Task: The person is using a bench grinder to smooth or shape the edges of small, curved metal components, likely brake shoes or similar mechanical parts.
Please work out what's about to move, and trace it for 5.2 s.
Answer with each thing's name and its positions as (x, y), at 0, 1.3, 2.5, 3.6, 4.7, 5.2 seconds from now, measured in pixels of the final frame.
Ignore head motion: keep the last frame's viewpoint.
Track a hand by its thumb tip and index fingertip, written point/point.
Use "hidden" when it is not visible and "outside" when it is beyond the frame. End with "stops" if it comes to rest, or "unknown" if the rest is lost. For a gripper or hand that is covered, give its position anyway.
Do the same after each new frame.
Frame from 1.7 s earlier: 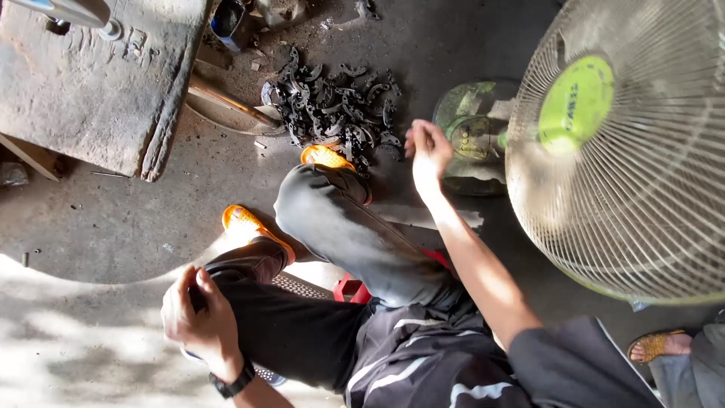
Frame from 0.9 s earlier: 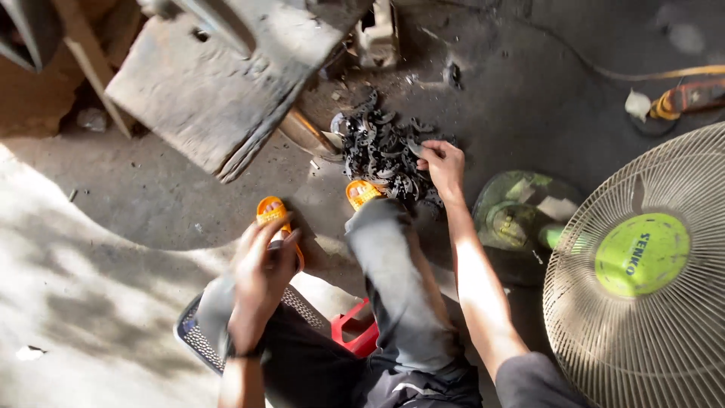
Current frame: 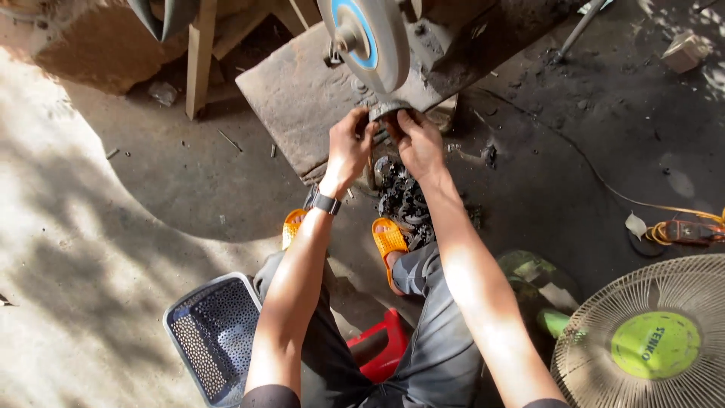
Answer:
curved metal brake shoe with shiny edge: (387, 108) (369, 100) (373, 99) (366, 100) stops
left hand: (375, 122)/(371, 111) (370, 104)/(370, 103) (371, 106)/(370, 107) (362, 107)/(360, 106) (369, 117)/(368, 117) (361, 120)/(362, 115)
right hand: (401, 109)/(401, 110) (393, 97)/(390, 96) (390, 91)/(386, 92) (382, 93)/(381, 94) (380, 93)/(378, 93) (373, 96)/(370, 98)

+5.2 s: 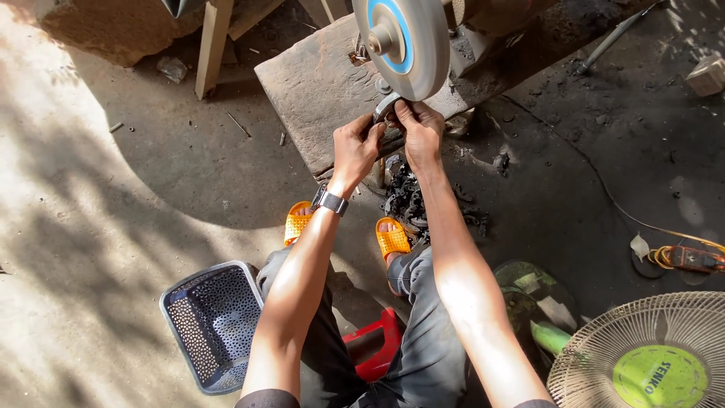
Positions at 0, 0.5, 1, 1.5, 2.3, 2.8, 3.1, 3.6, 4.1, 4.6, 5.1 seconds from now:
curved metal brake shoe with shiny edge: (386, 104) (388, 102) (373, 109) (395, 115) (412, 235) (525, 297) outside (701, 79) outside outside outside
left hand: (386, 124)/(386, 118) (387, 121)/(388, 115) (361, 127)/(358, 117) (385, 136)/(379, 148) (399, 237)/(400, 233) (516, 327)/(519, 315) outside outside outside outside outside
right hand: (400, 99)/(396, 100) (402, 97)/(399, 99) (385, 107)/(381, 107) (398, 113)/(397, 121) (450, 239)/(460, 233) (560, 257)/(577, 251) (659, 259)/(664, 245) outside outside outside outside

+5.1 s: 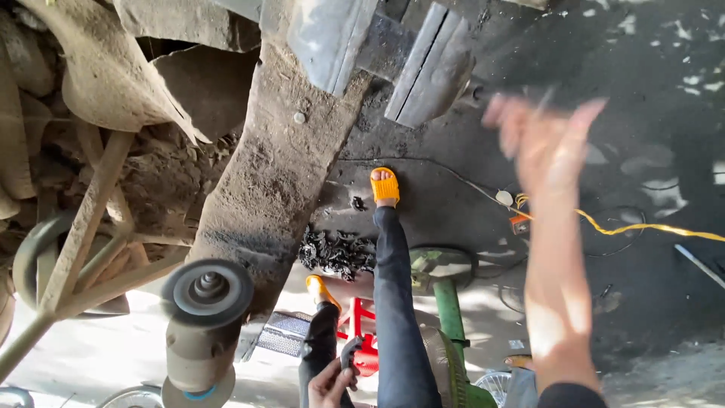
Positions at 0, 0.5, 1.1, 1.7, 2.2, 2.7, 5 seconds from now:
steel vise handle rod: (532, 104) (512, 65) (481, 55) (442, 103) (436, 102) (421, 120) (414, 120)
grey steel sliding vise jaw: (431, 68) (424, 67) (416, 65) (412, 64) (412, 51) (407, 54) (401, 52)
right hand: (605, 110)/(520, 150) (635, 44)/(534, 32) (511, 11)/(475, 25) (454, 100)/(432, 110) (452, 102)/(414, 117) (438, 109)/(399, 130) (417, 122)/(407, 120)

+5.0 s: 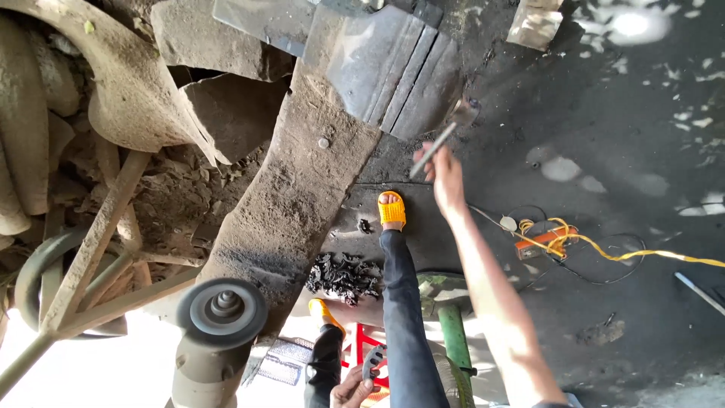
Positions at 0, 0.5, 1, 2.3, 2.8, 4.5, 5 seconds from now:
curved metal brake shoe with shiny edge: hidden hidden (373, 340) outside outside hidden hidden
steel vise handle rod: (435, 147) (501, 52) (469, 63) hidden hidden hidden hidden
right hand: (438, 150)/(428, 147) outside/(546, 12) (481, 32)/(467, 28) (377, 372)/(384, 364) outside (373, 256)/(377, 264) (371, 227)/(377, 220)

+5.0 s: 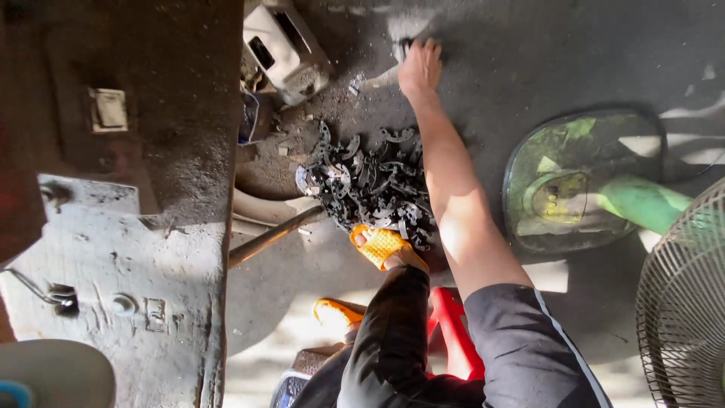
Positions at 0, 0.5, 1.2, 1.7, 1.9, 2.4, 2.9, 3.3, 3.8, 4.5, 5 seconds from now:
curved metal brake shoe with shiny edge: hidden hidden outside (141, 389) (128, 393) (122, 393) (118, 389) (126, 384) (122, 392) (120, 394) (133, 374)
dark curved metal brake shoe: (404, 49) (421, 186) hidden hidden hidden hidden hidden hidden hidden hidden hidden
right hand: (409, 69)/(417, 50) (404, 192)/(420, 173) (207, 396)/(205, 366) (143, 376)/(145, 361) (121, 386)/(124, 370) (113, 390)/(115, 377) (122, 371)/(125, 358) (125, 387)/(126, 372) (124, 380)/(124, 372) (121, 382)/(123, 371) (141, 358)/(146, 344)

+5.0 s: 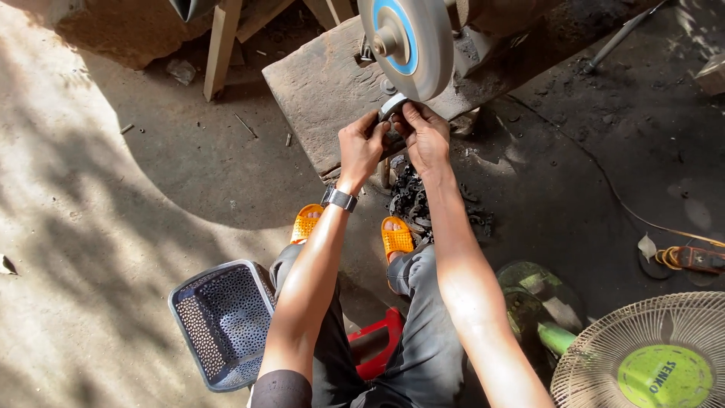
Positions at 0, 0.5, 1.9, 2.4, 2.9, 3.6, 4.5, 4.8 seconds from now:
curved metal brake shoe with shiny edge: (392, 104) (390, 101) (398, 102) (390, 107) (402, 103) (410, 103) (408, 109) (432, 105)
left hand: (385, 121)/(386, 113) (387, 115)/(387, 108) (396, 110)/(392, 100) (381, 120)/(377, 107) (396, 108)/(395, 103) (410, 110)/(410, 106) (393, 123)/(395, 116) (412, 108)/(415, 114)
right hand: (405, 103)/(404, 103) (406, 100)/(405, 99) (417, 101)/(416, 100) (405, 109)/(405, 104) (418, 101)/(416, 95) (428, 93)/(425, 89) (421, 113)/(420, 107) (435, 107)/(434, 107)

